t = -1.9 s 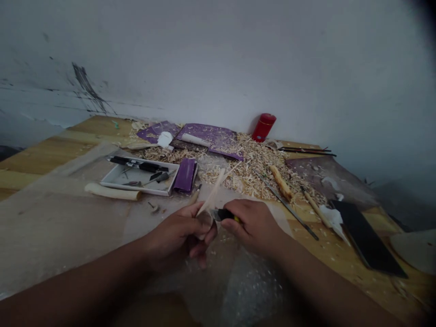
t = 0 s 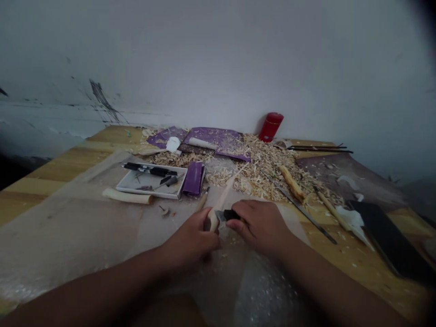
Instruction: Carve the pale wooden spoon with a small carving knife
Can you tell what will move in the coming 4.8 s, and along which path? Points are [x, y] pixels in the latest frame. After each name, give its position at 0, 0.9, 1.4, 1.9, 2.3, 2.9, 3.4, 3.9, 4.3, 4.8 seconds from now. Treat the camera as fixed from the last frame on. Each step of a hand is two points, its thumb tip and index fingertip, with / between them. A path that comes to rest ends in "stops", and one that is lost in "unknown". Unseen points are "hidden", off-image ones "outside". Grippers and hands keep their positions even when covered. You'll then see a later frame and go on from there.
black and yellow carving knife: [231, 215] [250, 190] [241, 197] [245, 196] [232, 208] [242, 191] [265, 179] [239, 200] [271, 177] [237, 204]
left hand: [219, 243]/[222, 228] [222, 233]/[215, 229] [222, 241]/[217, 234] [222, 235]/[215, 237] [220, 243]/[215, 236] [220, 235]/[215, 231] [229, 228]/[218, 235] [233, 230]/[222, 228] [235, 229]/[227, 224] [228, 222]/[227, 221]
right hand: [228, 223]/[236, 219] [248, 195]/[254, 201] [233, 205]/[244, 205] [245, 201]/[251, 207] [229, 215]/[239, 213] [237, 198]/[246, 196] [265, 183]/[266, 187] [233, 206]/[243, 203] [270, 182]/[272, 185] [233, 212]/[243, 211]

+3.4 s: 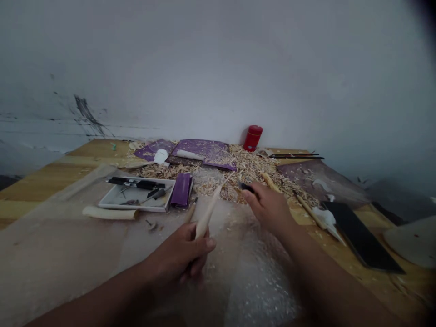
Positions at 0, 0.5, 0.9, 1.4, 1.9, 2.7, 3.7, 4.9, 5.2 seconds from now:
pale wooden spoon: [208, 211] [209, 210] [211, 213] [209, 210] [207, 207] [214, 219] [204, 209] [210, 212] [209, 210]
black and yellow carving knife: [248, 188] [224, 209] [252, 185] [223, 213] [243, 192] [265, 178] [220, 220] [224, 216] [225, 219]
left hand: [214, 237]/[204, 246] [219, 239]/[209, 238] [220, 238]/[213, 234] [214, 232]/[213, 231] [212, 229]/[211, 232] [218, 245]/[217, 248] [207, 220]/[211, 226] [211, 225]/[211, 237] [210, 224]/[211, 236]
right hand: [247, 191]/[250, 195] [218, 215]/[229, 212] [252, 190]/[254, 193] [218, 221]/[229, 220] [242, 195]/[247, 200] [259, 180]/[264, 187] [221, 228]/[218, 224] [223, 224]/[226, 218] [223, 228]/[224, 225]

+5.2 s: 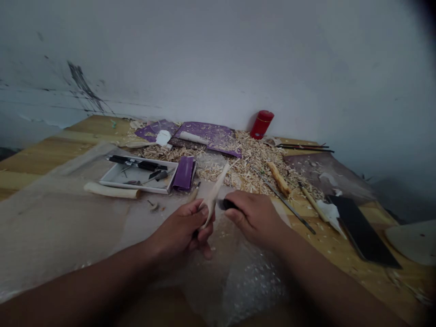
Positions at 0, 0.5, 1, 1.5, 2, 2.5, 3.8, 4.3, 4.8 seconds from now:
pale wooden spoon: [213, 195] [213, 195] [212, 195] [218, 209] [213, 193] [209, 197] [208, 196] [210, 203] [206, 195]
black and yellow carving knife: [229, 204] [224, 208] [223, 209] [242, 182] [221, 211] [218, 210] [220, 209] [231, 191] [213, 216]
left hand: [213, 208]/[214, 221] [212, 211]/[212, 223] [213, 211]/[212, 224] [216, 221]/[215, 240] [218, 229]/[221, 213] [216, 233]/[214, 227] [214, 237]/[209, 236] [217, 243]/[207, 239] [213, 239]/[212, 239]
right hand: [227, 214]/[227, 210] [221, 217]/[226, 212] [223, 218]/[223, 217] [239, 192]/[240, 187] [219, 220]/[220, 218] [217, 218]/[221, 213] [220, 217]/[221, 213] [228, 199]/[233, 196] [211, 226]/[216, 221]

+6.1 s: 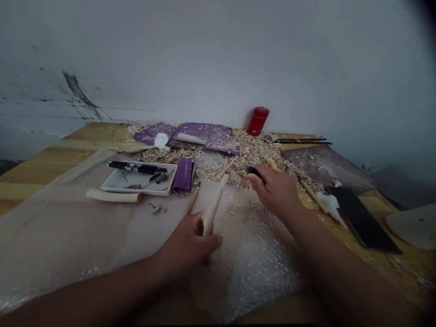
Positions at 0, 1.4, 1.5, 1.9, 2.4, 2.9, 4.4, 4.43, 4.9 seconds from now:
pale wooden spoon: [214, 203] [211, 197] [211, 195] [214, 207] [213, 192] [212, 198] [210, 191] [211, 191] [213, 196]
black and yellow carving knife: [253, 172] [221, 204] [220, 203] [281, 158] [250, 179] [252, 190] [222, 205] [222, 204] [260, 174]
left hand: [220, 237]/[212, 235] [222, 225]/[218, 223] [219, 227]/[215, 225] [224, 235]/[216, 234] [214, 211]/[212, 201] [211, 212]/[209, 203] [203, 199]/[204, 225] [203, 198]/[204, 224] [206, 206]/[206, 236]
right hand: [247, 176]/[250, 178] [218, 211]/[222, 208] [218, 209]/[223, 205] [272, 160]/[271, 162] [246, 185]/[243, 168] [239, 192]/[239, 189] [217, 213]/[225, 208] [217, 213]/[224, 208] [254, 177]/[254, 178]

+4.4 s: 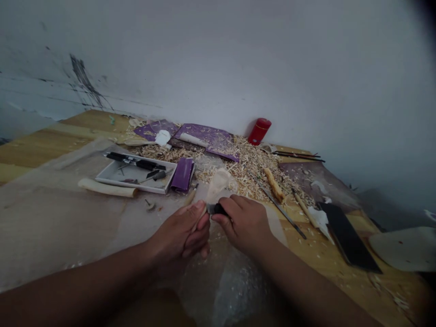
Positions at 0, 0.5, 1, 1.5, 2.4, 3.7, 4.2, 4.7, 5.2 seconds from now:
pale wooden spoon: [211, 194] [213, 200] [215, 205] [223, 203] [213, 212] [203, 207] [203, 207] [201, 202] [202, 201]
black and yellow carving knife: [219, 209] [260, 183] [252, 188] [246, 187] [236, 196] [216, 213] [215, 214] [215, 206] [215, 205]
left hand: [203, 201]/[202, 228] [205, 210]/[203, 240] [210, 207]/[205, 237] [219, 226]/[213, 236] [218, 223]/[217, 225] [202, 198]/[205, 203] [202, 199]/[204, 206] [199, 196]/[203, 201] [201, 196]/[202, 204]
right hand: [214, 218]/[221, 213] [254, 185]/[253, 186] [250, 189]/[244, 176] [244, 193]/[238, 175] [229, 204]/[226, 196] [216, 218]/[221, 214] [216, 217]/[221, 213] [213, 216]/[219, 210] [210, 214]/[217, 207]

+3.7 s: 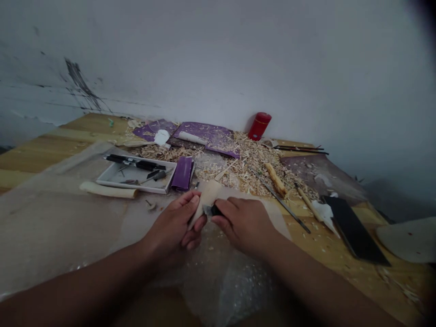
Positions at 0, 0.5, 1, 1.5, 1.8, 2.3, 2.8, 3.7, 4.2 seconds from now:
pale wooden spoon: [202, 205] [202, 205] [200, 201] [201, 200] [194, 204] [198, 203] [200, 209] [193, 229] [187, 223]
black and yellow carving knife: [216, 211] [216, 212] [215, 204] [216, 203] [260, 174] [212, 208] [270, 169] [213, 207] [202, 220]
left hand: [201, 197]/[204, 201] [201, 198]/[204, 204] [198, 194]/[202, 199] [200, 194]/[202, 202] [196, 200]/[199, 208] [196, 197]/[195, 220] [199, 203]/[206, 221] [202, 193]/[204, 211] [195, 185]/[202, 201]
right hand: [216, 216]/[221, 211] [216, 215]/[222, 210] [213, 214]/[220, 207] [210, 212]/[217, 205] [253, 176]/[255, 178] [210, 216]/[218, 212] [259, 172]/[259, 175] [208, 215]/[213, 211] [198, 230]/[207, 221]

